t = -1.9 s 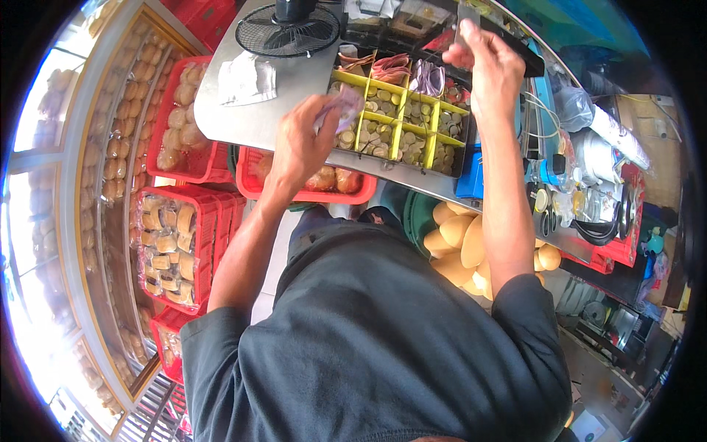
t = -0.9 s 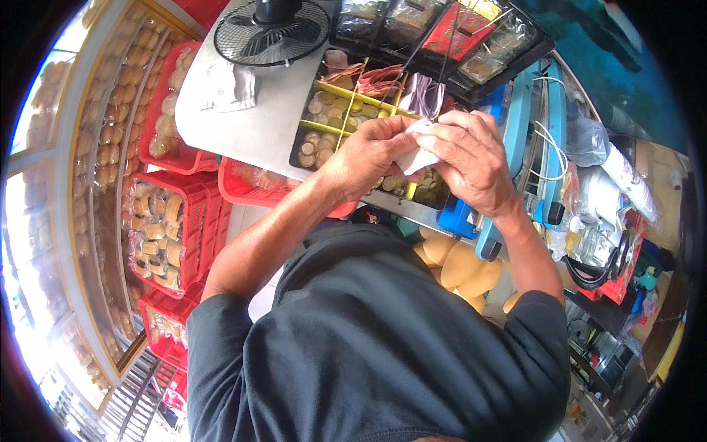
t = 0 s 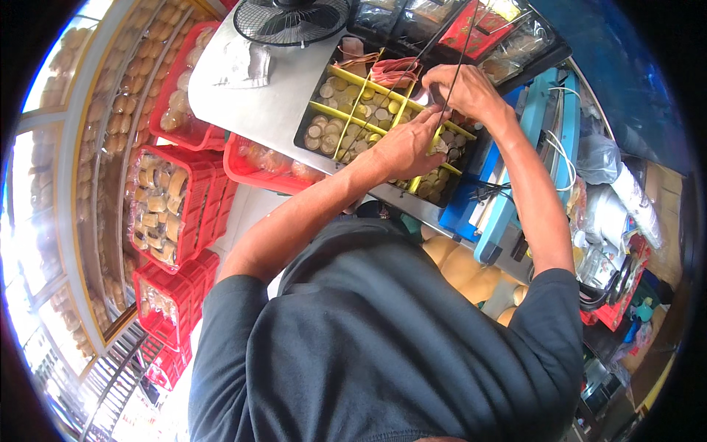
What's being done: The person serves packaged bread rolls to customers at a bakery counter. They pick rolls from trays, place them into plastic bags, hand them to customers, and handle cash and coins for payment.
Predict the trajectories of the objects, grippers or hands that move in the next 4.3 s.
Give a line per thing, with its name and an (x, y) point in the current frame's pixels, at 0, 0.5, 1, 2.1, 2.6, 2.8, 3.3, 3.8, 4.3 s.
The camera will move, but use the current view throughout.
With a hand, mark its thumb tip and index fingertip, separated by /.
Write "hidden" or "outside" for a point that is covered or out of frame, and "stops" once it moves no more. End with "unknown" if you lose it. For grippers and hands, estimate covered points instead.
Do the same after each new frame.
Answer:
black cash box lid: (455, 29) (455, 29) (455, 29) (455, 29) (478, 7) (469, 8) (309, 202) hidden hidden
red banknote: hidden (395, 69) (391, 53) (231, 233) (244, 222) (247, 240) (212, 304) (174, 352) (180, 390)
small coin: hidden hidden hidden hidden hidden hidden hidden (171, 351) (178, 388)
left hand: (442, 156)/(445, 111) (380, 57)/(382, 52) (381, 47)/(380, 39) (222, 242)/(226, 244) (234, 238)/(241, 232) (239, 255)/(246, 250) (211, 314)/(214, 307) (180, 358)/(181, 353) (178, 391)/(180, 389)
right hand: (441, 84)/(428, 77) (432, 91)/(424, 77) (454, 109)/(455, 101) (353, 70)/(360, 70) outside outside (237, 148)/(237, 137) (170, 353)/(173, 350) (175, 388)/(177, 385)

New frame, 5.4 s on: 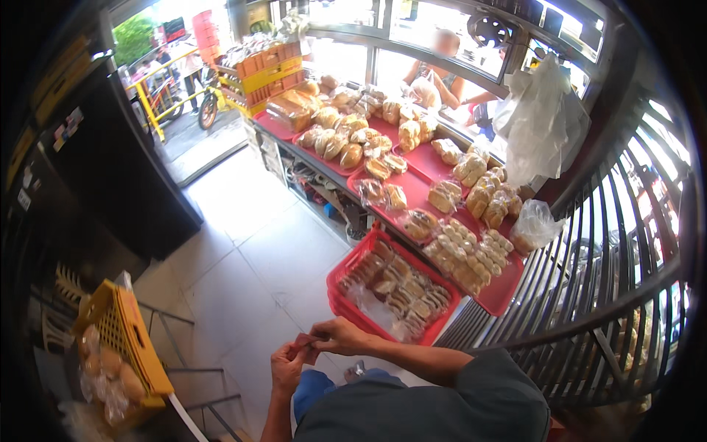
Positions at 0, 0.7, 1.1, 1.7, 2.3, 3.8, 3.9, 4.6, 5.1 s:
red banknote: (306, 347) (345, 98) (411, 48) (418, 45) hidden hidden hidden hidden hidden
left hand: (307, 349)/(309, 345) (262, 202)/(263, 204) (280, 200)/(277, 203) (293, 183)/(292, 188) (297, 190)/(298, 193) (307, 187)/(308, 190) (307, 187)/(308, 190) (305, 188)/(307, 191) (288, 194)/(290, 198)
right hand: (316, 346)/(313, 338) (346, 99)/(348, 100) (414, 46)/(415, 47) (421, 42)/(421, 45) (449, 49)/(469, 49) (460, 60)/(468, 70) (459, 60)/(467, 69) (458, 59)/(471, 61) (465, 61)/(474, 66)

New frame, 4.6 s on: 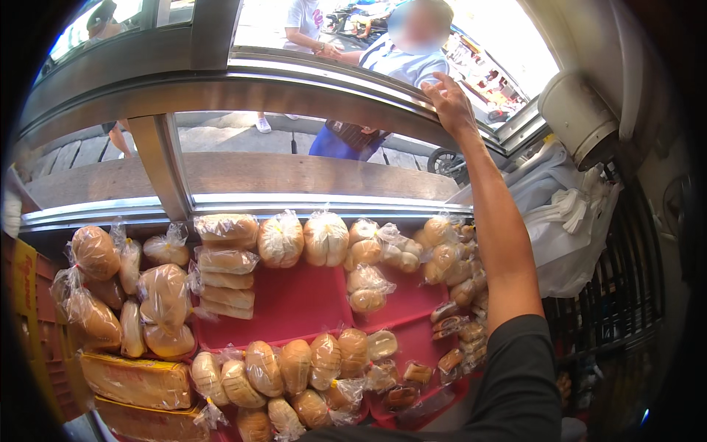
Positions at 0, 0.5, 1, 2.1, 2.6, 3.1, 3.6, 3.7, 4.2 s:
white plastic bag: hidden hidden hidden (546, 231) (546, 231) (556, 225) (542, 253) (519, 288) (496, 385)
left hand: (255, 411)/(252, 406) (260, 438)/(258, 431) outside (556, 298)/(550, 290) (548, 254)/(549, 236) (556, 246)/(546, 240) (529, 300)/(527, 298) (506, 339)/(508, 337) (517, 415)/(518, 379)
right hand: (426, 85)/(438, 78) (430, 81)/(431, 81) (435, 74)/(438, 68) (475, 368)/(476, 361) (468, 382)/(471, 375) (465, 384)/(467, 376) (518, 340)/(514, 322) (523, 319)/(517, 306) (518, 370)/(507, 355)

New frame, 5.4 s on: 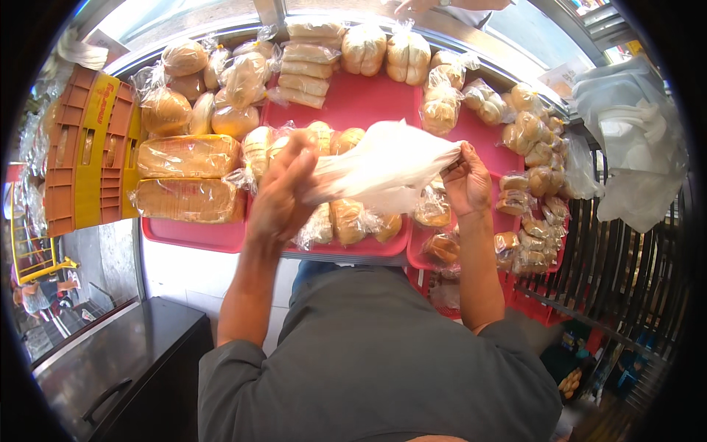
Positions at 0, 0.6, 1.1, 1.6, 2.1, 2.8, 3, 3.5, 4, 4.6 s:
white plastic bag: (384, 168) (301, 170) (330, 159) (313, 174) (315, 203) (312, 173) (314, 157) (307, 159) (296, 187) (319, 193)
wrapped pack of pale bread rolls: (408, 55) (405, 63) (381, 62) (365, 160) (339, 165) (349, 198) (356, 188) (341, 186) (315, 191) (284, 198)
wrapped pack of pale bread rolls: (363, 49) (363, 49) (363, 49) (363, 49) (363, 49) (363, 49) (362, 53) (428, 75) (331, 168) (350, 190)
left hand: (318, 159)/(323, 149) (275, 200)/(263, 162) (311, 193)/(289, 142) (328, 241)/(317, 193) (309, 181)/(307, 168) (357, 239)/(350, 156) (370, 223)/(358, 126) (329, 149)/(326, 98) (407, 227)/(405, 144) (238, 179)/(259, 74)
right hand: (464, 145)/(459, 142) (401, 38)/(405, 32) (434, 72)/(434, 44) (392, 135)/(385, 148) (364, 146)/(370, 143) (391, 92)/(401, 77) (362, 38)/(374, 23) (472, 67)/(466, 55) (386, 183)/(380, 166) (399, 203)/(396, 205)

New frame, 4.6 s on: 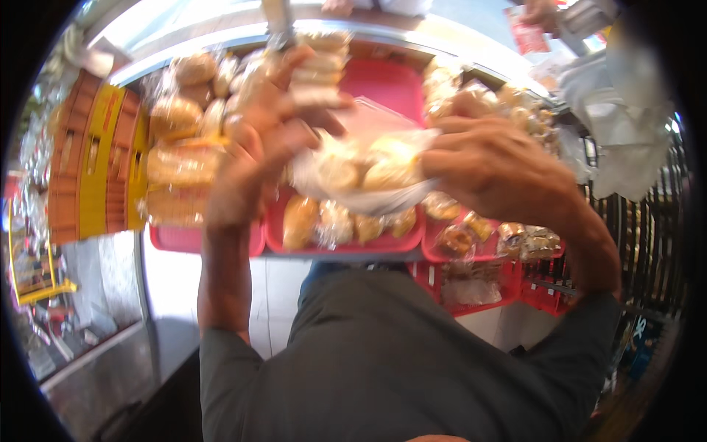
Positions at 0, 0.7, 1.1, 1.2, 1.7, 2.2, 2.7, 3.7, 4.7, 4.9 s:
white plastic bag: (365, 166) (418, 83) (442, 7) (455, 15) hidden hidden hidden hidden hidden hidden
red banknote: (527, 30) (528, 32) (529, 169) (548, 216) (542, 336) (516, 431) (540, 418) (593, 380) (616, 346) (620, 346)
left hand: (306, 139)/(310, 60) (442, 30)/(448, 21) outside outside (587, 149)/(598, 142) (514, 429)/(521, 420) (540, 413)/(536, 415) (593, 379)/(590, 378) (617, 342)/(616, 343) (620, 343)/(619, 344)
right hand: (436, 172)/(433, 173) (529, 34)/(523, 39) (544, 188)/(540, 188) (551, 226)/(548, 224) (533, 347)/(532, 344) (508, 426)/(511, 421) (540, 422)/(538, 419) (592, 383)/(587, 383) (614, 350)/(612, 349) (619, 348)/(619, 347)

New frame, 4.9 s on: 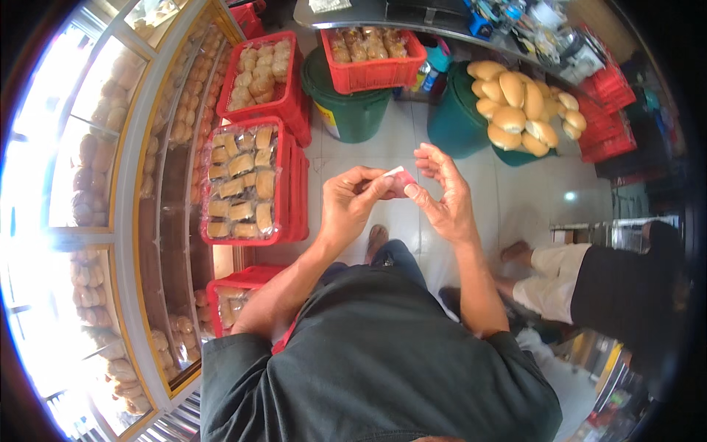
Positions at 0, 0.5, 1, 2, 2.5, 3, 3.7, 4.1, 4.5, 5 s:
black cash box lid: (425, 11) (425, 11) (425, 11) outside outside outside stops
red banknote: (398, 182) (402, 44) outside (374, 14) outside outside outside outside hidden hidden
left hand: (388, 177)/(393, 176) (396, 45)/(396, 43) (359, 1)/outside (369, 12)/(370, 13) outside outside outside outside outside (392, 0)/outside
right hand: (415, 172)/(413, 172) (409, 45)/(408, 39) (447, 28)/(449, 29) outside outside outside outside (449, 6)/(449, 7) (433, 2)/(432, 1) (428, 11)/(426, 11)

